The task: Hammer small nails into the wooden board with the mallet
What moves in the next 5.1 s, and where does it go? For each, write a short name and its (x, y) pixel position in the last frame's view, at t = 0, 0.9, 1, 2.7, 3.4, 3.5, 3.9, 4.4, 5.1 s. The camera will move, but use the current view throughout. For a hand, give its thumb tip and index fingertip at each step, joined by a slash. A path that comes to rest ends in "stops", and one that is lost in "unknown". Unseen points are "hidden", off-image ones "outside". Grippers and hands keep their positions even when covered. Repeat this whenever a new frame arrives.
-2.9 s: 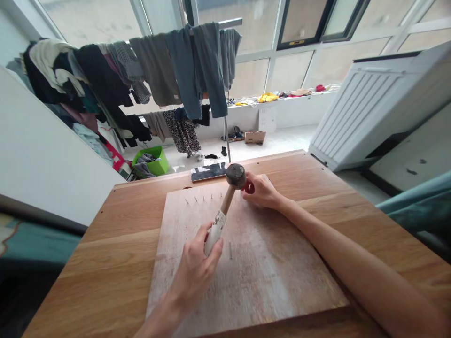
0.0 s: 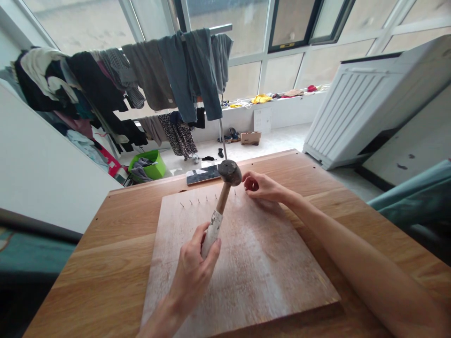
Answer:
rubber mallet with white grip: (219, 209) (218, 238) (219, 245) (235, 259) stops
square wooden board: (228, 247) (228, 247) (228, 247) (264, 236) (234, 251) stops
left hand: (219, 239)/(216, 228) (203, 272)/(206, 249) (199, 279)/(204, 255) (210, 270)/(216, 249) (187, 208)/(190, 200) (185, 205)/(189, 201) (192, 206)/(196, 204) (197, 200)/(199, 200) (193, 213)/(199, 216)
right hand: (249, 193)/(243, 185) (251, 194)/(243, 186) (252, 193)/(244, 185) (324, 238)/(314, 222) (244, 187)/(240, 185) (241, 190)/(235, 188) (239, 193)/(235, 196) (226, 193)/(225, 196) (211, 196)/(211, 201)

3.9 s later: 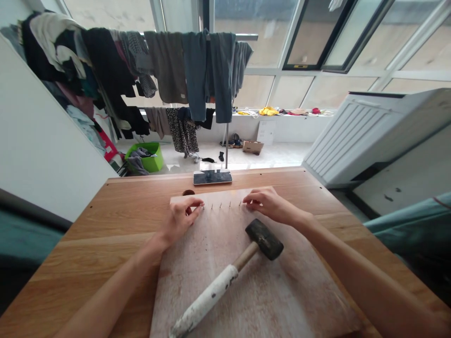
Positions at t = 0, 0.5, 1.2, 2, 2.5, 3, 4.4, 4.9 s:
rubber mallet with white grip: (233, 269) (233, 269) (233, 269) (233, 269) (233, 269) (233, 269) (223, 264) (190, 266)
square wooden board: (240, 261) (240, 261) (240, 261) (240, 261) (218, 266) (129, 273) (231, 266) (231, 266)
small steel nail: (204, 207) hidden hidden (207, 239) stops
small steel nail: (230, 206) (230, 206) (230, 206) (230, 206) (230, 206) (230, 206) (230, 206) (206, 223)
small steel nail: (240, 206) (240, 206) (224, 202) (211, 213) stops
small steel nail: (245, 204) hidden hidden (205, 217) stops
left hand: (201, 207)/(204, 206) (208, 203)/(208, 203) (200, 215)/(206, 219) (177, 252)/(184, 241) (148, 303)/(158, 278) (14, 307)/(38, 292) (202, 312)/(200, 301) unknown
right hand: (251, 202)/(245, 204) (237, 200)/(236, 203) (222, 201)/(221, 206) (267, 224)/(257, 216) (279, 248)/(276, 232) (192, 281)/(185, 252) (286, 242)/(283, 236) (214, 224)/(213, 226)

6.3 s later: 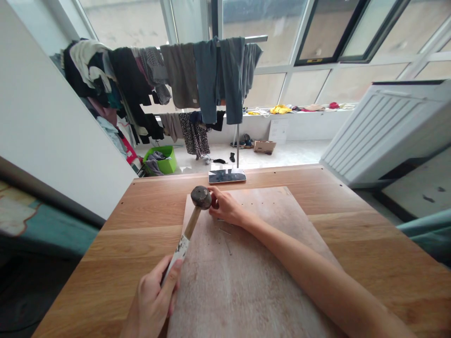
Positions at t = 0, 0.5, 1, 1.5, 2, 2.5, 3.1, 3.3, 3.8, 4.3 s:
rubber mallet with white grip: (186, 237) (175, 237) (178, 238) (193, 228) (199, 230) stops
small steel nail: (228, 222) (227, 222) (219, 203) stops
small steel nail: (226, 211) (226, 211) (226, 211) (227, 207) (229, 204) (231, 201) (227, 207) (228, 209) (228, 203) (225, 202)
left hand: (183, 259)/(178, 281) (172, 263)/(176, 276) (173, 264)/(179, 270) (189, 253)/(182, 275) (196, 252)/(190, 271) (196, 258)/(193, 276) stops
right hand: (212, 210)/(203, 194) (224, 220)/(219, 215) (221, 201)/(218, 201) (220, 207)/(216, 198) (223, 206)/(216, 194) (235, 211)/(230, 208) (232, 211)/(229, 208) (232, 215)/(231, 214) (235, 203)/(234, 205) (229, 205)/(221, 203)

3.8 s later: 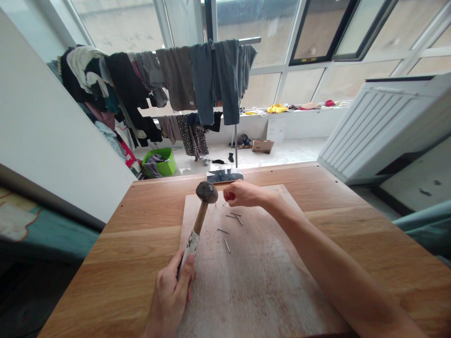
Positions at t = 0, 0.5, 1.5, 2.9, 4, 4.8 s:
rubber mallet with white grip: (195, 232) (195, 231) (206, 232) (203, 229) (217, 228) (215, 227)
small steel nail: (240, 221) (240, 221) (240, 221) (240, 221) (240, 221) (246, 204)
small steel nail: (235, 214) (235, 214) (235, 214) (230, 202) stops
left hand: (195, 255)/(193, 276) (194, 255)/(193, 278) (203, 252)/(200, 271) (201, 251)/(198, 274) (215, 248)/(212, 264) (214, 250)/(210, 269)
right hand: (233, 203)/(231, 205) (226, 205)/(219, 203) (236, 208)/(228, 201) (233, 206)/(229, 199) (242, 202)/(232, 195) (254, 210)/(251, 209)

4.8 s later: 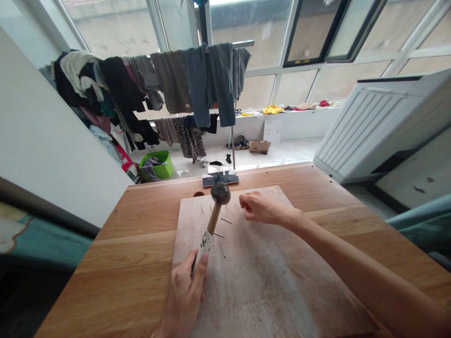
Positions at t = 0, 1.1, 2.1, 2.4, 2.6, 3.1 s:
left hand: (208, 255)/(205, 275) (207, 256)/(205, 277) (218, 252)/(215, 272) (211, 250)/(212, 266) stops
right hand: (250, 212)/(246, 211) (238, 205)/(231, 198) (238, 203)/(239, 199) (228, 223)/(228, 222) (231, 224)/(232, 228) (239, 226)/(236, 231)

